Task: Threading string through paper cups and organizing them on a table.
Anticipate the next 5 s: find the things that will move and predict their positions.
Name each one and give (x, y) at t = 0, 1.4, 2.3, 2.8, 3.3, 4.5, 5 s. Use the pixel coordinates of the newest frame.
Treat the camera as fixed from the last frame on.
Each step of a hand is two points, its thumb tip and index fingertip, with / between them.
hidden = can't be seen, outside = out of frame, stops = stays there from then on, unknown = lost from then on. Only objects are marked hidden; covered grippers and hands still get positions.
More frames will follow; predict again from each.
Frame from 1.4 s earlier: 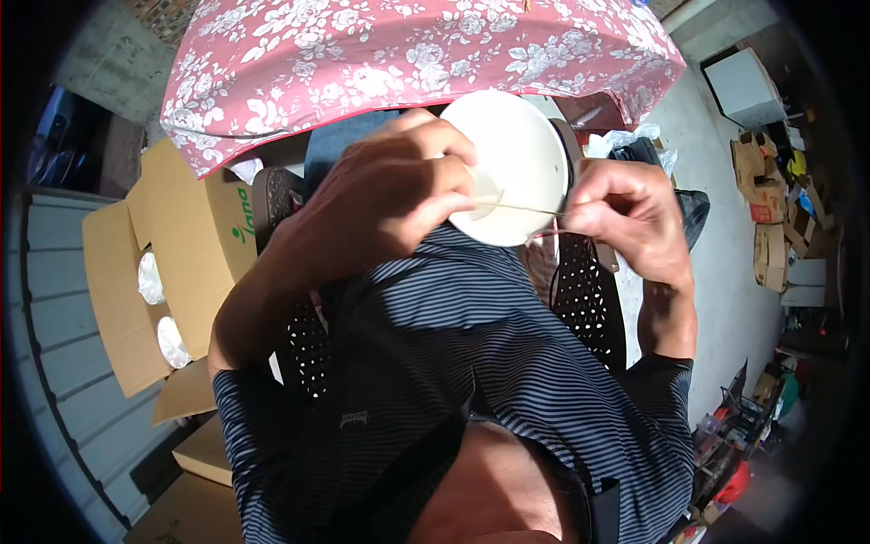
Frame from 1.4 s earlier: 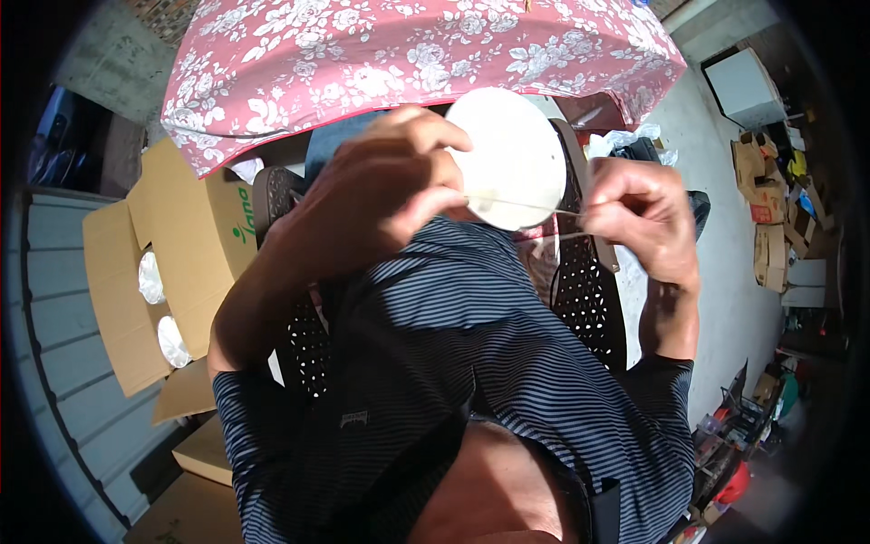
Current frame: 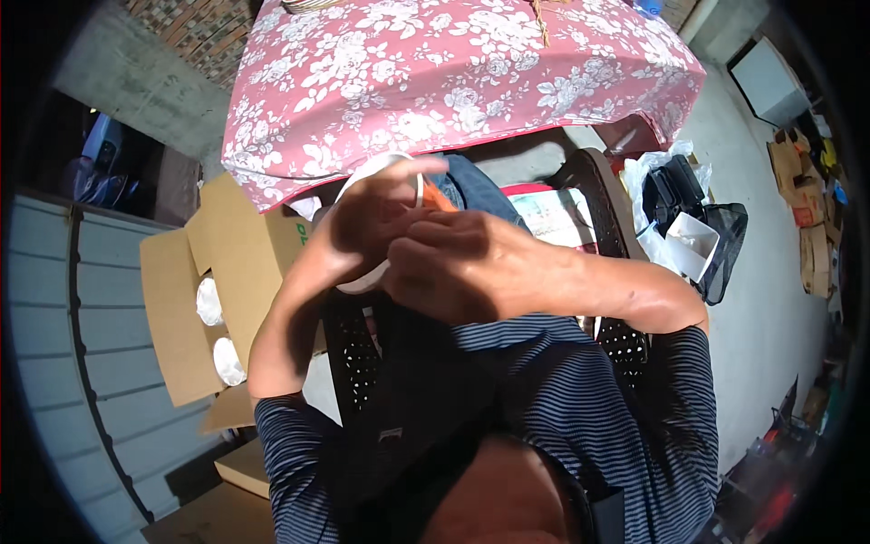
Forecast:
orange Halloween paper cup: (385, 211) (386, 115) (326, 120) (340, 122) (338, 125) (376, 157) (374, 183)
piece of tan twine: hidden hidden (354, 226) (374, 196) (376, 247) (448, 160) (354, 313)
left hand: (420, 216)/(431, 170) (358, 184)/(358, 166) (296, 167)/(276, 146) (310, 180)/(288, 154) (323, 174)/(307, 156) (363, 205)/(355, 157) (395, 227)/(403, 188)
right hand: (419, 286)/(412, 274) (406, 188)/(382, 200) (412, 197)/(387, 233) (405, 174)/(392, 182) (439, 166)/(426, 187) (472, 141)/(453, 141) (388, 317)/(400, 331)

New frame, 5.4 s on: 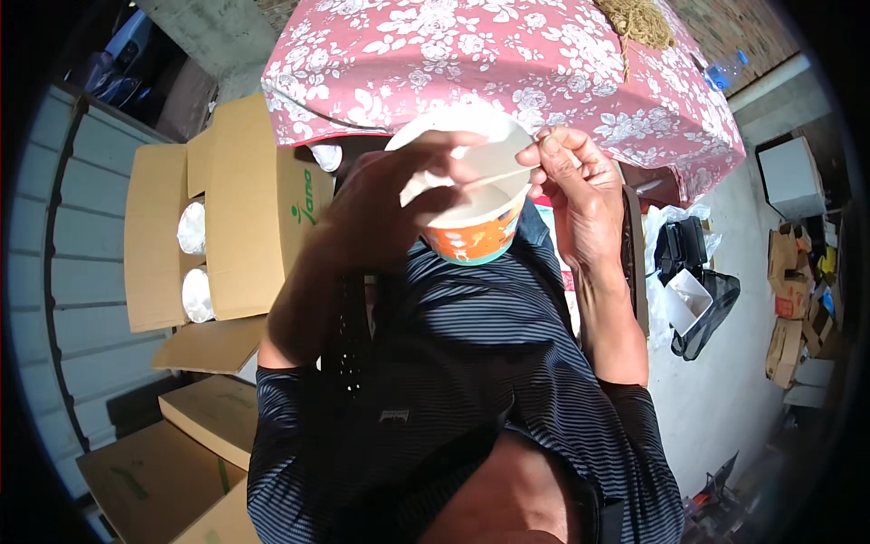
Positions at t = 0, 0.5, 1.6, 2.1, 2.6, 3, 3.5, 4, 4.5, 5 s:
orange Halloween paper cup: (465, 188) (445, 164) (460, 165) (460, 173) (463, 174) (456, 176) (454, 175) (464, 188) (472, 199) (474, 207)
piece of tan twine: (500, 175) (557, 129) (471, 191) (494, 197) (497, 203) (494, 217) (500, 215) (504, 226) (524, 224) (523, 180)
left hand: (452, 194)/(467, 160) (482, 194)/(490, 173) (444, 188)/(460, 160) (476, 201)/(486, 173) (481, 211)/(494, 180) (485, 217)/(490, 202) (483, 205)/(486, 208) (478, 185)/(486, 185) (519, 223)/(517, 233) (509, 196)/(509, 213)
right hand: (548, 142)/(537, 138) (599, 115)/(589, 114) (485, 192)/(488, 207) (507, 206)/(507, 219) (511, 205)/(509, 219) (511, 211)/(511, 224) (515, 223)/(517, 222) (521, 233)/(527, 221) (538, 205)/(547, 195) (540, 230)/(541, 203)

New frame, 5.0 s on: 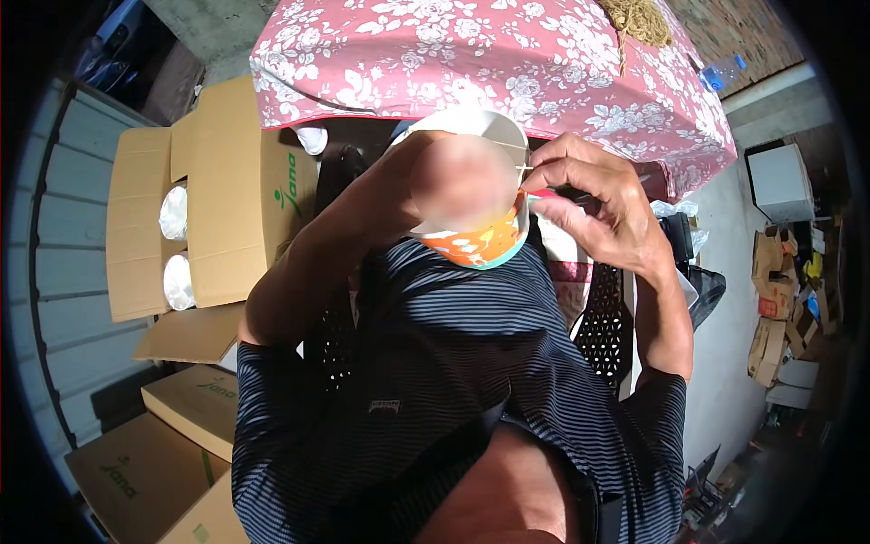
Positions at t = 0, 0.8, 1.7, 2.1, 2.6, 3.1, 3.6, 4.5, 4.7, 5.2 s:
piece of tan twine: (517, 165) (524, 178) (521, 209) (527, 223) (536, 208) (532, 205) (526, 212) (531, 203) (535, 196) (526, 214)
left hand: (502, 180)/(501, 198) (512, 182)/(508, 201) (507, 183)/(513, 182) (513, 230)/(528, 196) (524, 219)/(529, 192) (520, 207)/(518, 197) (517, 203)/(511, 190) (521, 196)/(520, 206) (522, 204)/(524, 204) (503, 223)/(519, 200)
right hand: (533, 216)/(535, 189) (537, 214)/(546, 209) (535, 239)/(529, 232) (541, 240)/(536, 240) (545, 217)/(539, 205) (530, 217)/(532, 216) (529, 227)/(532, 225) (533, 218)/(542, 210) (535, 215)/(546, 208) (558, 218)/(560, 219)

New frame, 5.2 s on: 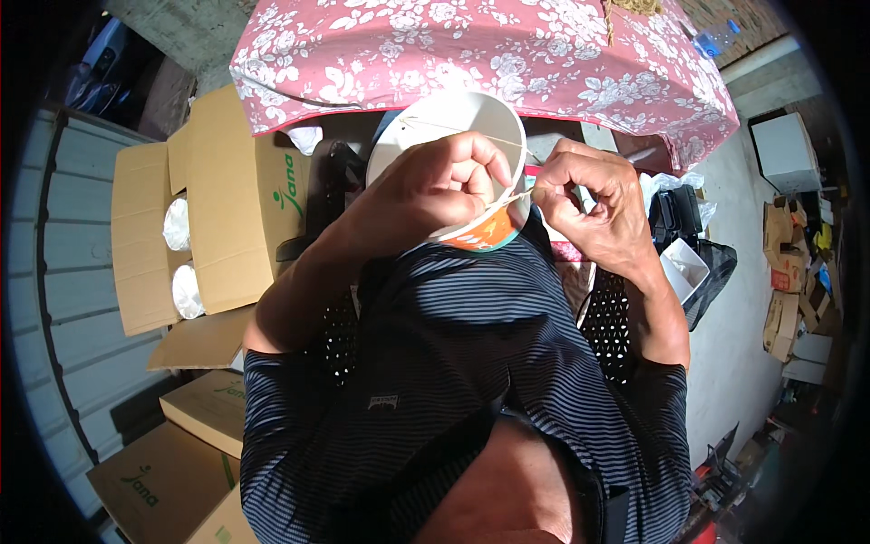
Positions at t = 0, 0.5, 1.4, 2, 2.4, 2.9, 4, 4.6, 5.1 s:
orange Halloween paper cup: (455, 169) (488, 168) (490, 175) (380, 10) outside outside outside stops
piece of tan twine: (514, 196) (542, 210) (512, 177) hidden hidden hidden hidden hidden hidden
left hand: (490, 207)/(505, 182) (512, 219)/(510, 210) (468, 146)/(480, 136) outside outside unknown
right hand: (548, 198)/(552, 199) (555, 210)/(562, 194) (532, 268)/(551, 199) (472, 13)/(507, 7) outside unknown

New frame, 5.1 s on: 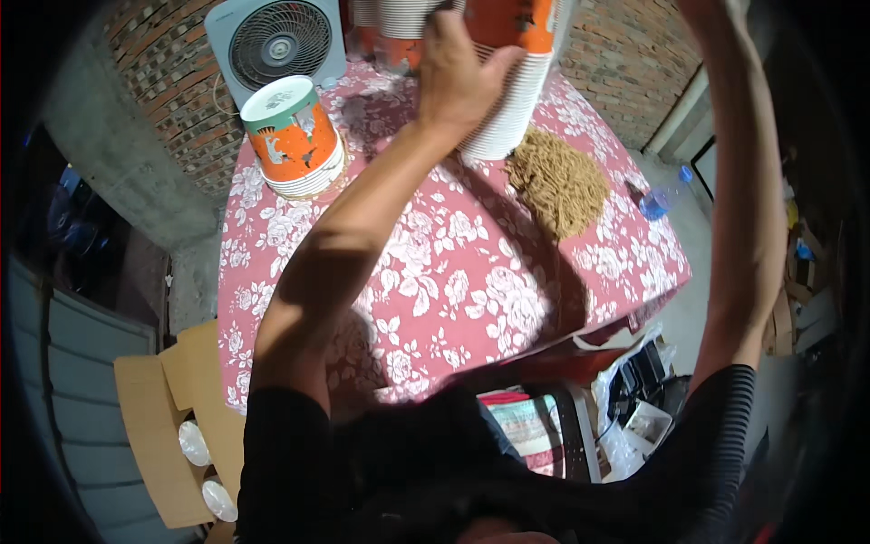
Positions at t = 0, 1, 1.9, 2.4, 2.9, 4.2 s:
orange Halloween paper cup: (500, 19) (378, 285) (394, 326) (394, 326) (394, 326) (388, 295)
piece of tan twine: hidden (576, 236) (475, 424) (454, 450) (440, 468) (459, 455)
left hand: (497, 43)/outside (379, 346)/(391, 331) (459, 435)/(475, 438) (441, 461)/(447, 456) (431, 475)/(438, 465) (393, 336)/(377, 318)
right hand: outside (583, 251)/(590, 248) (459, 457)/(481, 453) (438, 471)/(461, 469) (452, 468)/(445, 463) (470, 458)/(470, 460)

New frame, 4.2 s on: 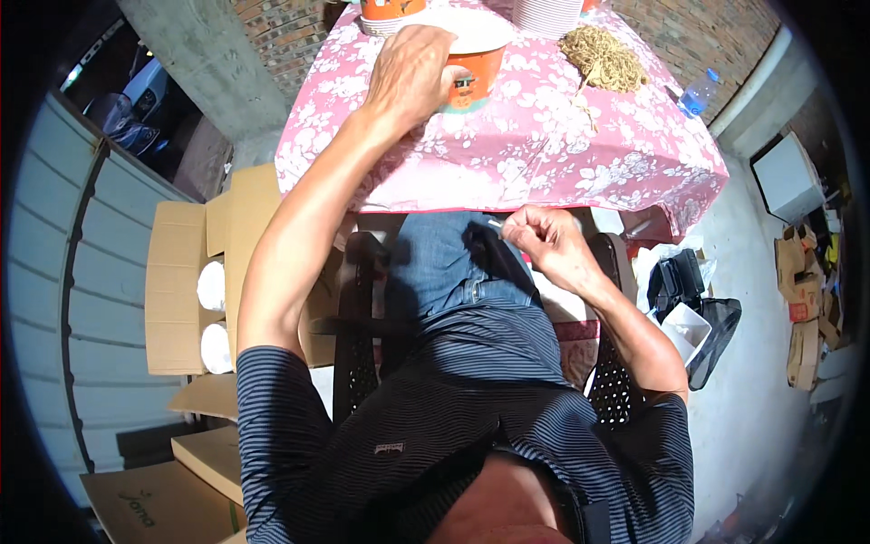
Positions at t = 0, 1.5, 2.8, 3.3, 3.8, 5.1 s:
orange Halloween paper cup: (462, 61) (466, 296) (474, 302) (472, 305) (467, 304) (459, 310)
piece of tan twine: (498, 226) (505, 258) (524, 241) (526, 241) (505, 278) (520, 232)
left hand: (462, 69)/(454, 48) (462, 280)/(454, 255) (471, 285)/(480, 262) (476, 279)/(490, 273) (476, 268)/(480, 264) (512, 261)/(504, 274)
right hand: (509, 231)/(508, 241) (506, 275)/(508, 275) (510, 291)/(517, 292) (512, 292)/(520, 293) (517, 278)/(514, 250) (527, 280)/(519, 257)

